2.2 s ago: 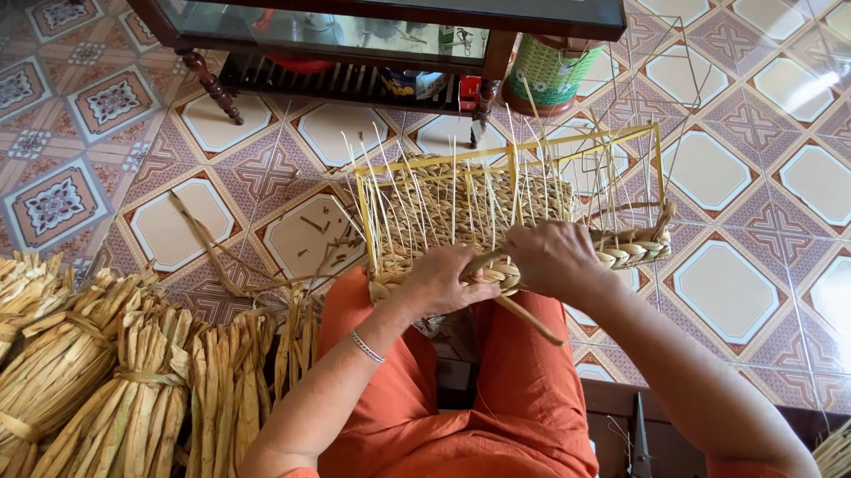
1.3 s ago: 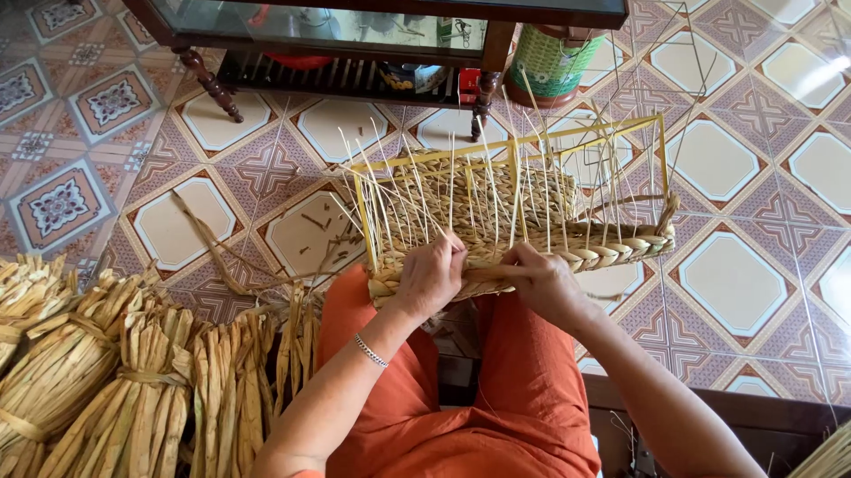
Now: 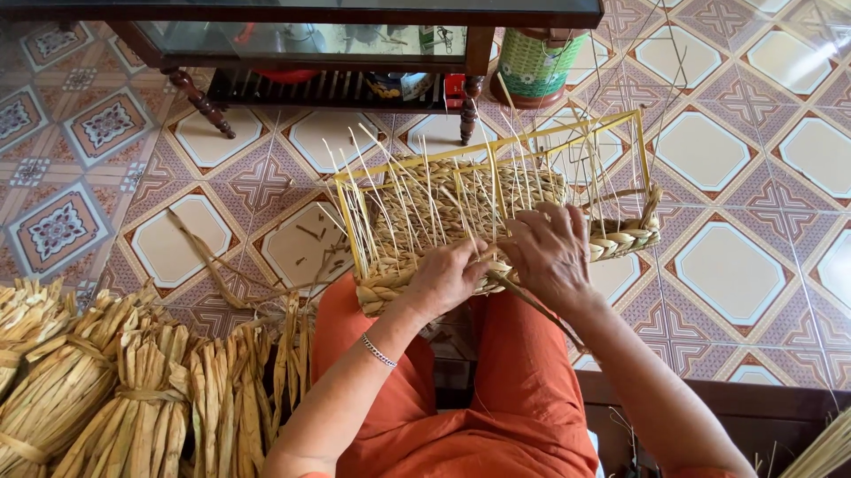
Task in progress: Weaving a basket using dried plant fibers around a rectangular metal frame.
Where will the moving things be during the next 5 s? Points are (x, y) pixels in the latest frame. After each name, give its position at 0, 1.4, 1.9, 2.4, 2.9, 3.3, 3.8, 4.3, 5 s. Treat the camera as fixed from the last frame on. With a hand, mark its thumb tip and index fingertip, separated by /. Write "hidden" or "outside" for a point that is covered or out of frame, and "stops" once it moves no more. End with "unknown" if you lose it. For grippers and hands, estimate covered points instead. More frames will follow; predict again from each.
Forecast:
woven basket on yellow rectangular metal frame: (495, 210) (491, 214) (491, 211) (490, 208) (498, 216) (482, 221) (492, 220) (484, 210) (472, 218)
short greenish-brown dried fiber strand: (539, 305) (530, 239) (540, 275) (516, 286) (516, 286) (482, 304) (462, 318) (462, 318) (469, 319)
left hand: (490, 263)/(483, 255) (471, 241)/(475, 228) (480, 273)/(497, 257) (361, 283)/(329, 264) (336, 248)/(350, 232) (327, 251)/(340, 239) (348, 238)/(341, 236) (356, 232)/(359, 253) (195, 385)/(183, 390)
right hand: (500, 241)/(509, 222) (519, 245)/(520, 246) (528, 269)/(527, 247) (633, 221)/(685, 201) (602, 272)/(635, 268) (489, 262)/(493, 251) (443, 273)/(455, 257) (456, 264)/(462, 256) (459, 263)/(467, 257)

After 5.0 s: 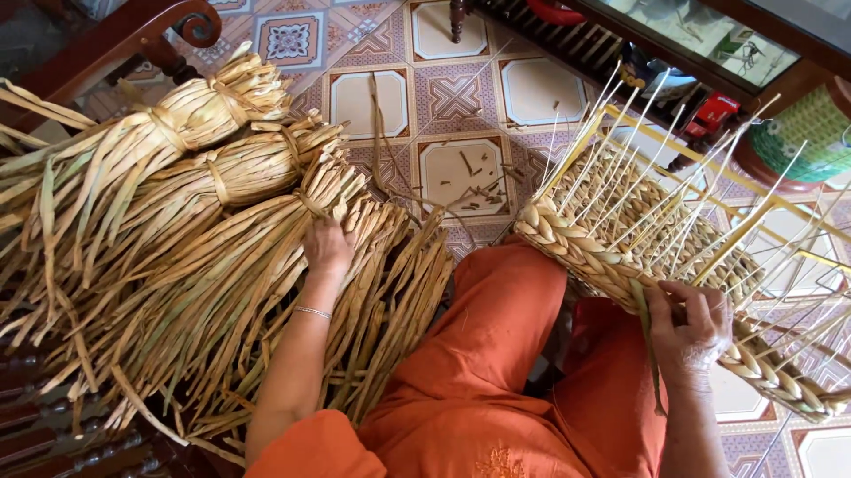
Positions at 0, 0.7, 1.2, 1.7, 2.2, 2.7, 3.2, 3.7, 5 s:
woven basket on yellow rectangular metal frame: (685, 259) (718, 283) (705, 271) (708, 264) (734, 266) (721, 263) stops
long pale dried fiber strand: hidden (522, 268) (697, 351) (731, 392) (769, 440) (808, 421) (810, 447) (701, 349) (698, 445)
long flat yellowish dried fiber strand: hidden (508, 279) (566, 356) (505, 344) stops
short greenish-brown dried fiber strand: (650, 348) (679, 351) (706, 355) (706, 355) (706, 355) (706, 355) (702, 324) (743, 279) hidden
left hand: (350, 229)/(341, 225) (519, 257)/(521, 256) (604, 346)/(600, 340) (641, 271)/(643, 253) (644, 277)/(651, 265) (631, 271)/(633, 273) (651, 255)/(666, 255) (658, 306)/(663, 292) (685, 273)/(710, 267)
right hand: (650, 290)/(664, 292) (659, 310)/(671, 304) (844, 374)/(810, 368) outside (684, 286)/(695, 284) (654, 280)/(667, 286) (673, 332)/(690, 325) (752, 279)/(744, 288) (689, 351)/(710, 354)

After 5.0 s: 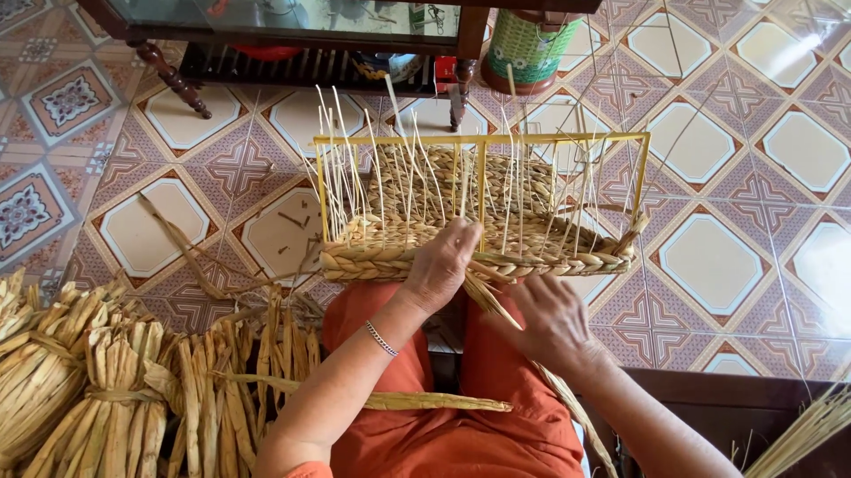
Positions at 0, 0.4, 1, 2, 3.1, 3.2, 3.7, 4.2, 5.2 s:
long pale dried fiber strand: (548, 374) (663, 289) (501, 105) (502, 199) (560, 241) (555, 254) (675, 306) (676, 287) (667, 379)
left hand: (464, 239)/(473, 226) (459, 274)/(478, 250) (469, 239)/(470, 232) (490, 238)/(480, 234) (478, 234)/(467, 211) (478, 234)/(466, 213) (483, 233)/(468, 203) (474, 249)/(486, 245) (482, 258)/(482, 240)
right hand: (502, 302)/(515, 294) (536, 274)/(525, 271) (489, 251)/(489, 220) (544, 275)/(546, 263) (594, 285)/(579, 296) (571, 287)/(562, 295) (664, 316)/(660, 302) (650, 292)/(639, 299) (505, 267)/(504, 258)

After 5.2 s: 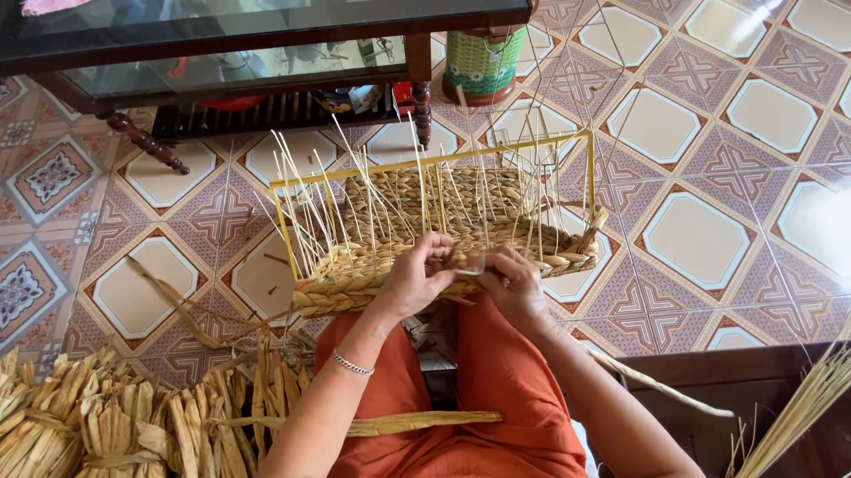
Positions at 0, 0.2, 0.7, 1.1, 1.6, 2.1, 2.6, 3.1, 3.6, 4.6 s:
woven basket on yellow rectangular metal frame: (441, 228) (442, 230) (442, 229) (442, 229) (442, 231) (444, 233) (444, 232) (452, 225) (400, 239) (386, 238)
long pale dried fiber strand: (605, 360) (595, 367) (655, 399) (620, 364) hidden hidden hidden (479, 316) stops
long flat yellowish dried fiber strand: (362, 426) (362, 426) (362, 426) (362, 426) (362, 426) (362, 426) (362, 426) (362, 426) (362, 426) (369, 354)
left hand: (453, 266)/(450, 249) (461, 264)/(458, 253) (470, 273)/(468, 251) (462, 266)/(457, 263) (471, 253)/(457, 250) (467, 254)/(462, 250) (461, 251)/(455, 250) (317, 252)/(284, 239) (254, 272)/(250, 274) (434, 325)/(416, 310)
right hand: (476, 272)/(474, 263) (470, 281)/(468, 273) (475, 267)/(480, 252) (472, 262)/(488, 264) (481, 269)/(506, 279) (484, 297)/(508, 283) (503, 297)/(517, 293) (588, 252)/(608, 232) (534, 265)/(549, 247) (446, 282)/(437, 270)

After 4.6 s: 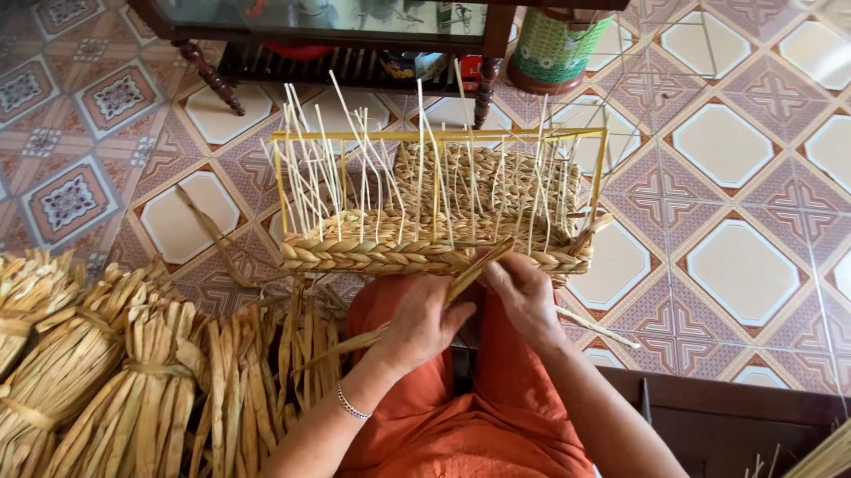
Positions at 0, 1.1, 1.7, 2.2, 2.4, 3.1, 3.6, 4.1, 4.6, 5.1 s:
long pale dried fiber strand: (578, 320) (581, 318) (571, 324) (521, 289) (567, 326) (542, 321) (536, 319) (520, 279) (677, 220) (654, 259)
long flat yellowish dried fiber strand: (406, 319) hidden (498, 277) (500, 264) (634, 257) (634, 266) (592, 292) (601, 266) (648, 276) (574, 305)
left hand: (471, 306)/(454, 287) (449, 255)/(448, 251) (456, 237)/(454, 226) (468, 240)/(471, 243) (456, 265)/(472, 245) (473, 257)/(472, 246) (473, 237)/(470, 238) (487, 243)/(493, 243) (483, 253)/(493, 252) (503, 253)/(495, 241)
right hand: (491, 266)/(483, 252) (474, 248)/(482, 248) (488, 263)/(489, 256) (514, 290)/(522, 282) (522, 248)/(531, 248) (499, 256)/(517, 251) (500, 259)/(520, 266) (524, 288)/(528, 272) (535, 232)/(537, 230) (539, 250)/(551, 245)

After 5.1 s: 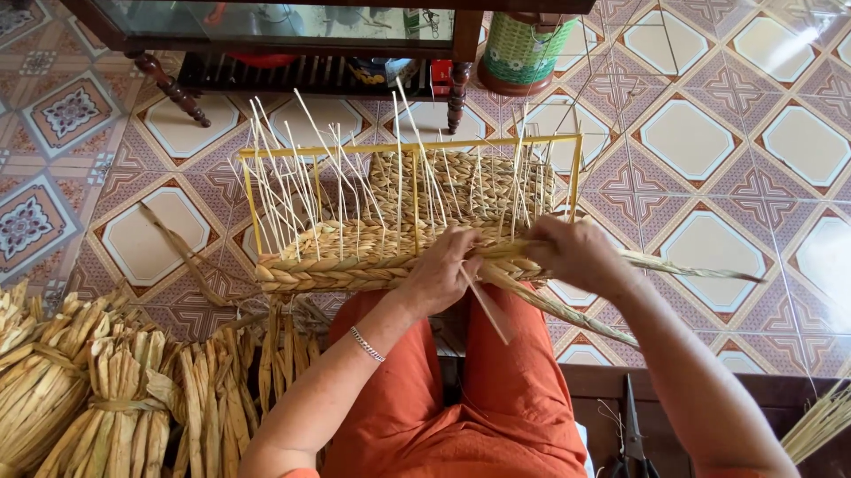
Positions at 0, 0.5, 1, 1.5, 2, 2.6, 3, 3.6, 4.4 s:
long pale dried fiber strand: (632, 259) (582, 280) (618, 320) (583, 339) (559, 332) (555, 338) (555, 339) (558, 284) (695, 255)
long flat yellowish dried fiber strand: (558, 309) (515, 292) (521, 295) (687, 238) (645, 251) (615, 277) (636, 315) (665, 315) (560, 300)
left hand: (484, 260)/(476, 248) (469, 256)/(465, 247) (481, 239)/(476, 206) (487, 275)/(500, 253) (499, 261)/(495, 246) (486, 249)/(485, 244) (498, 239)/(490, 233) (508, 242)/(500, 248) (512, 295)/(501, 278)
right hand: (520, 255)/(532, 249) (491, 256)/(513, 255) (513, 297)/(527, 267) (535, 247)/(541, 248) (533, 253)/(547, 249) (505, 254)/(524, 265) (529, 271)/(542, 271) (532, 288)/(529, 252) (549, 240)/(553, 240)

